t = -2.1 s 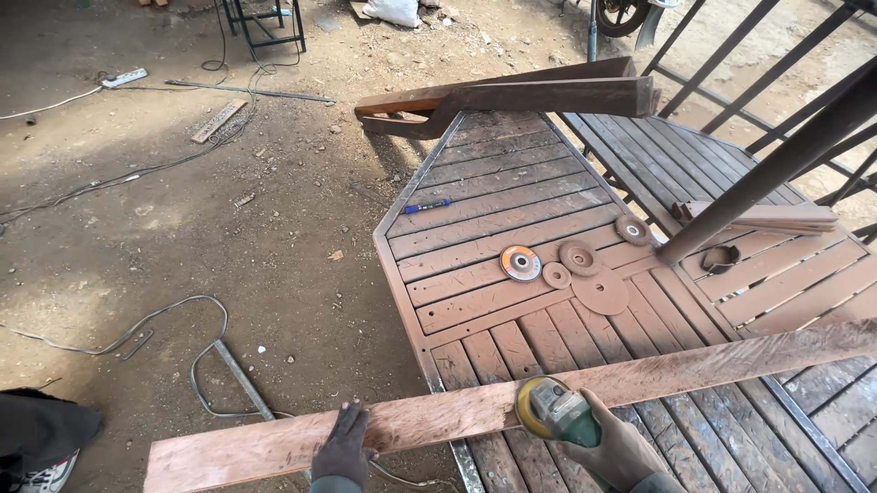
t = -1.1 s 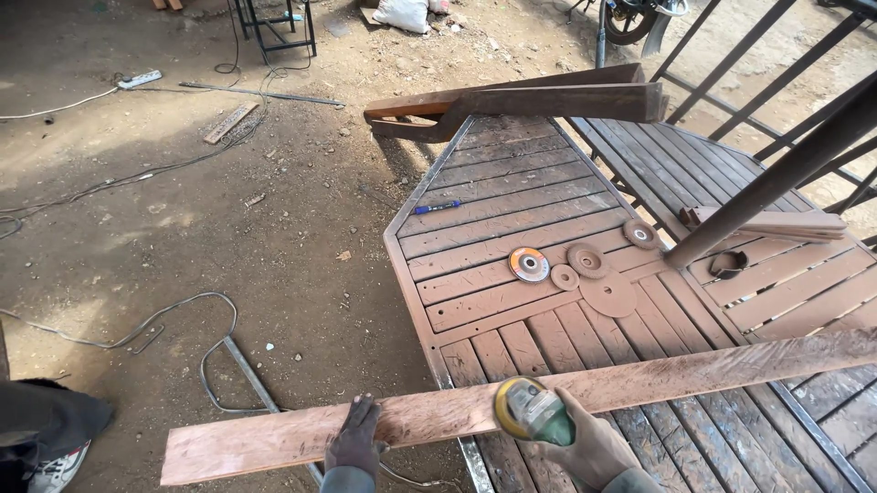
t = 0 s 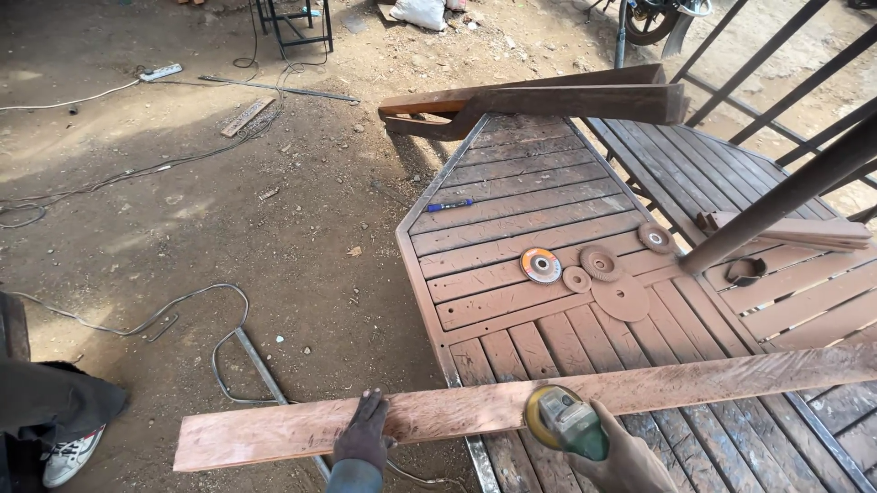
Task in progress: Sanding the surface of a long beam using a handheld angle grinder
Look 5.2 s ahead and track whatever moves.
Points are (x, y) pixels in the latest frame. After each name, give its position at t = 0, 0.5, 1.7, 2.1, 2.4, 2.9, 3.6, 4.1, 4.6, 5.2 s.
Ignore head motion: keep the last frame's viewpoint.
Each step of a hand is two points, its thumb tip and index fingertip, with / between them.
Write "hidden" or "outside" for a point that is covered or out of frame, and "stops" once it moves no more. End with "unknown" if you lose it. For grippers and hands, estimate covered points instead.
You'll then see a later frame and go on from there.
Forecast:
green angle grinder with yellow disc: (566, 422) (595, 424) (393, 449) (552, 408) (530, 407) (215, 432) (516, 418) (511, 437) (613, 448) (565, 427)
long reddish wooden beam: (528, 403) (532, 404) (516, 422) (463, 402) (447, 404) (408, 420) (454, 402) (525, 411) (538, 419) (528, 404)
left hand: (389, 439)/(385, 398) (420, 458)/(428, 411) (201, 460)/(198, 453) (179, 471)/(183, 459) (171, 470)/(183, 461) unknown
right hand: (569, 459)/(590, 397) (597, 458)/(619, 402) (401, 492)/(414, 406) (548, 442)/(567, 392) (532, 450)/(554, 386) (210, 479)/(244, 394) (519, 454)/(542, 394) (512, 485)/(534, 413) (616, 490)/(641, 428) (569, 468)/(586, 405)

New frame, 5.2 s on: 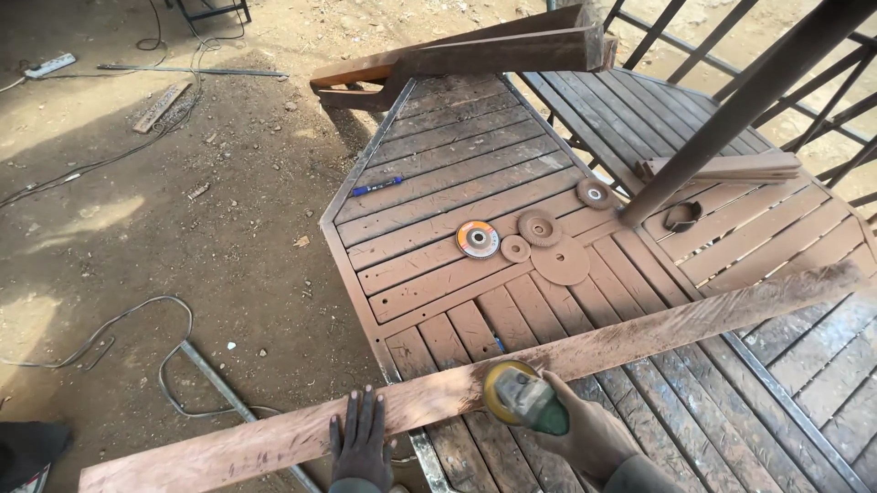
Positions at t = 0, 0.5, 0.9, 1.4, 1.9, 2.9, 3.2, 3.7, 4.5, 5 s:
green angle grinder with yellow disc: (525, 397) (499, 412) (512, 418) (529, 402) (515, 410) (515, 401) (573, 382) (560, 382) (572, 379) (543, 379)
long reddish wooden beam: (482, 383) (475, 389) (491, 386) (512, 388) stops
left hand: (394, 441)/(379, 397) (387, 451)/(380, 404) (391, 463)/(381, 408) (398, 474)/(398, 407) (402, 465)/(406, 399) (409, 443)/(423, 385) (407, 434)/(424, 387) (411, 427)/(394, 381) stops
right hand: (531, 437)/(544, 372) (508, 456)/(523, 382) (520, 463)/(527, 386) (539, 443)/(546, 372) (532, 451)/(528, 378) (530, 445)/(528, 372) (580, 417)/(595, 357) (567, 418)/(578, 354) (575, 414)/(595, 355) (551, 420)/(560, 351)

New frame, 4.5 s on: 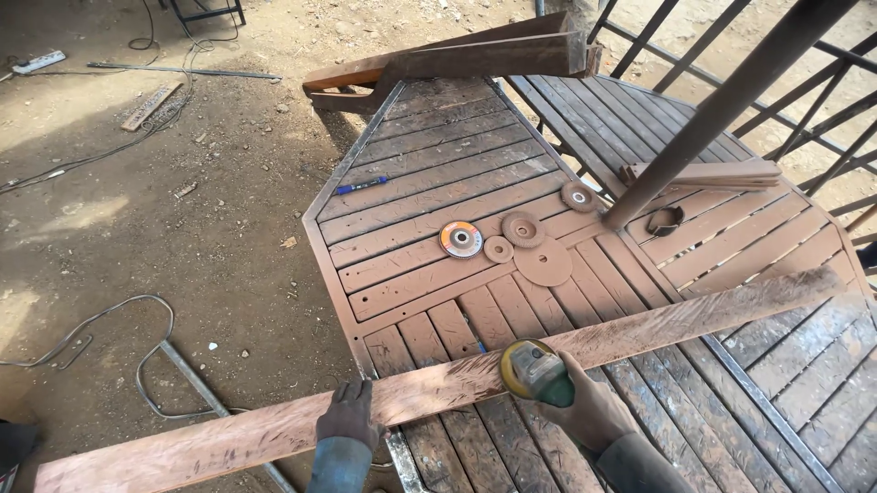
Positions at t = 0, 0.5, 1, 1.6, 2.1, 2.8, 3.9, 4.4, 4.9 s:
green angle grinder with yellow disc: (537, 374) (509, 373) (536, 369) (575, 359) (551, 359) (543, 359) (485, 392) (482, 390) (493, 393)
right hand: (538, 408)/(561, 350) (515, 414)/(527, 346) (538, 406)/(555, 344) (573, 389)/(599, 342) (551, 389)/(574, 340) (542, 390)/(567, 336) (492, 430)/(506, 362) (489, 428)/(504, 363) (496, 427)/(512, 364)

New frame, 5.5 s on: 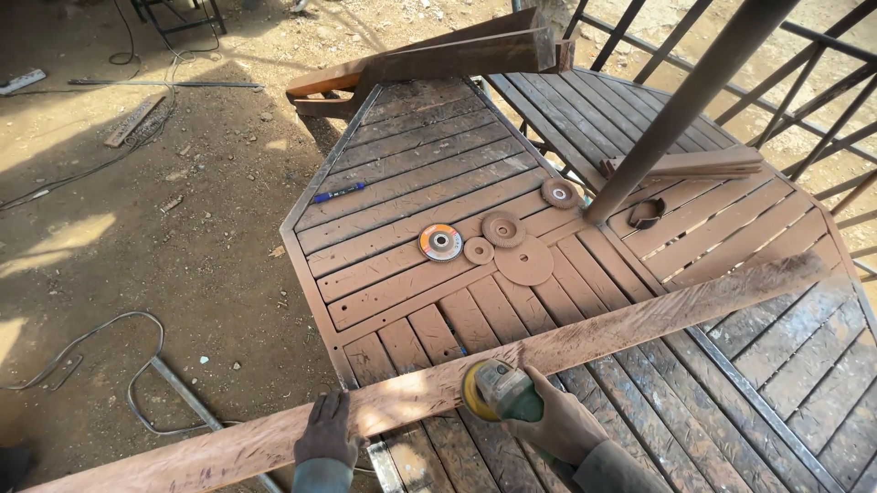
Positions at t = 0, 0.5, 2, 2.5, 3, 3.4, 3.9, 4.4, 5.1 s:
green angle grinder with yellow disc: (502, 392) (494, 384) (518, 379) (539, 369) (531, 389) (540, 388) (504, 405) (554, 386) (573, 373)
right hand: (504, 423)/(522, 362) (495, 415)/(517, 354) (519, 409)/(542, 349) (541, 400)/(562, 346) (535, 427)/(553, 362) (542, 422)/(564, 365) (506, 445)/(528, 378) (552, 421)/(578, 367) (569, 404)/(601, 356)

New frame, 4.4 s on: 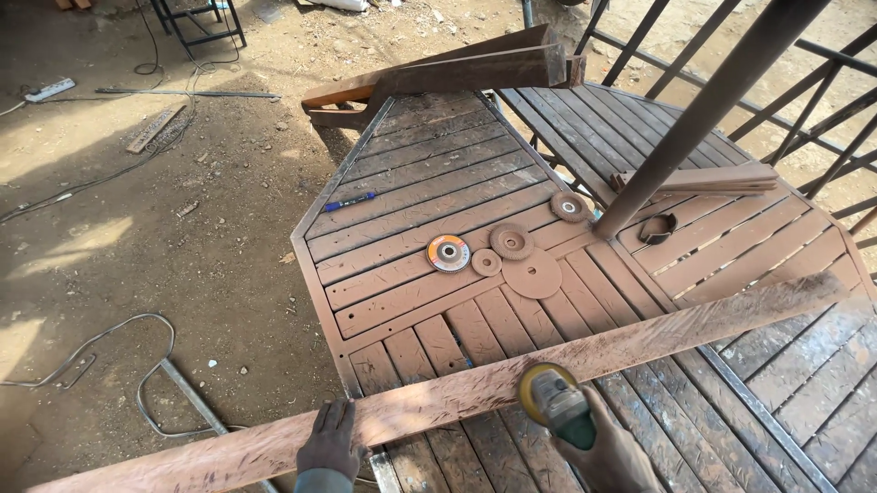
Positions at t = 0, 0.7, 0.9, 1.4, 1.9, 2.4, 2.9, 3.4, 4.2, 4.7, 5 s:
green angle grinder with yellow disc: (556, 405) (576, 392) (509, 409) (595, 372) (543, 378) (552, 373) (570, 363) (573, 367) (581, 371) (578, 376) (560, 384)
right hand: (554, 441)/(582, 386) (572, 424)/(606, 375) (513, 452)/(531, 383) (589, 400)/(624, 356) (543, 409)/(567, 358) (553, 407)/(571, 349) (568, 394)/(593, 344) (573, 399)/(598, 348) (580, 402)/(605, 352) (578, 406)/(604, 356) (565, 417)/(588, 364)

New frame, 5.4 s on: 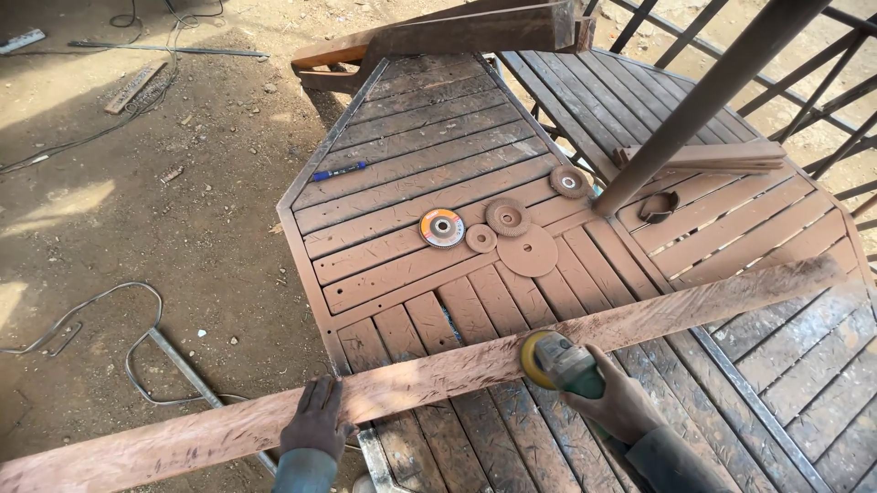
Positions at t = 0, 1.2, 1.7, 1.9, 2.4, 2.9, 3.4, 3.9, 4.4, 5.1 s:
green angle grinder with yellow disc: (562, 366) (583, 364) (538, 379) (598, 372) (495, 396) (550, 384) (468, 396) (599, 351) (491, 376) (541, 357)
right hand: (563, 397)/(585, 344) (586, 397)/(606, 343) (545, 419)/(557, 351) (600, 407)/(617, 354) (500, 443)/(515, 369) (548, 418)/(578, 363) (471, 437)/(487, 363) (596, 379)/(627, 334) (499, 417)/(510, 345) (540, 396)/(561, 332)

